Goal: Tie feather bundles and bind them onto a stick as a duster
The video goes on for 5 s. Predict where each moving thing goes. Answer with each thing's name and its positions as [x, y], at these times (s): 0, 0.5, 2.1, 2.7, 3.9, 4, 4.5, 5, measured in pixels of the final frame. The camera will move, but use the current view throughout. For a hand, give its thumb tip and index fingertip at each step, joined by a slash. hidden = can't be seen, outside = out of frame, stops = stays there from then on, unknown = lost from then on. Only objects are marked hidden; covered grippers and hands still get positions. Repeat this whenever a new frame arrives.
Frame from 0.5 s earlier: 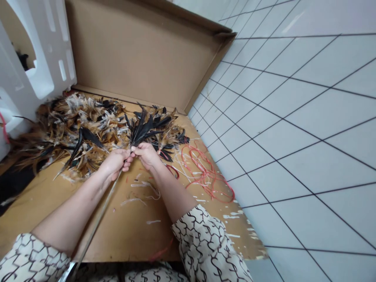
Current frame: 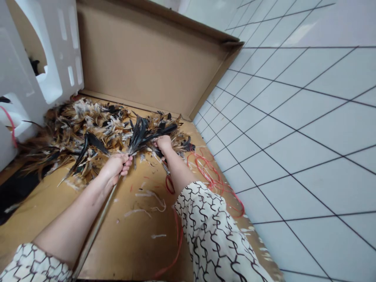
long thin wooden stick: [102, 217] [101, 217] [100, 231] [100, 228] [105, 226] stops
black feather bundle: [139, 134] [139, 135] [143, 139] [147, 139] [154, 141] stops
left hand: [130, 158]/[131, 158] [131, 157]/[131, 159] [134, 165]/[137, 166] [137, 166]/[138, 167] [147, 163]/[144, 168] [148, 163]/[144, 169] [148, 166]/[143, 172] [146, 168]/[144, 174]

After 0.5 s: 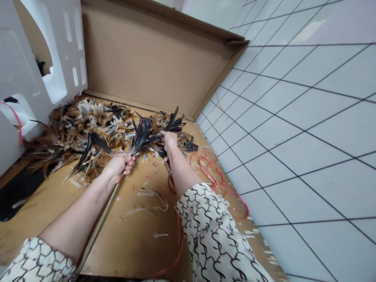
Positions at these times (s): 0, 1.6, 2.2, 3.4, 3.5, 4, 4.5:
long thin wooden stick: [103, 215] [103, 229] [103, 226] [107, 225] stops
black feather bundle: [142, 135] [146, 139] [149, 139] [157, 141] stops
left hand: [133, 157]/[134, 158] [137, 165]/[139, 165] [140, 166]/[141, 167] [149, 163]/[146, 168] [151, 163]/[147, 169] [150, 166]/[146, 172] [148, 168]/[146, 174]
right hand: [158, 131]/[158, 133] [136, 155]/[139, 161] [140, 156]/[141, 162] [145, 153]/[142, 160] [144, 154]/[142, 160] [142, 152]/[145, 163] [140, 153]/[143, 163]

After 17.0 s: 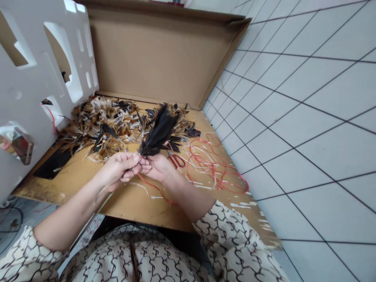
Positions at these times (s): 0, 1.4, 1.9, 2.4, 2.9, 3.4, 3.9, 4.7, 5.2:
long thin wooden stick: [103, 204] [121, 186] [120, 185] [120, 182] [123, 184] [122, 186] stops
black feather bundle: [159, 132] [154, 128] [153, 130] [151, 126] [157, 134] stops
red plastic string: [148, 183] [151, 161] [149, 150] [150, 156] [154, 161] [153, 163] stops
left hand: [145, 159]/[144, 167] [150, 144]/[145, 148] [148, 144]/[143, 147] [146, 142]/[142, 145] [152, 147]/[147, 150] stops
right hand: [135, 154]/[140, 162] [141, 149]/[143, 153] [146, 151]/[146, 157] [146, 147]/[143, 152] [150, 147]/[151, 155] [152, 147]/[151, 152] [148, 149]/[152, 148] [150, 148]/[149, 157] [142, 152]/[146, 155]

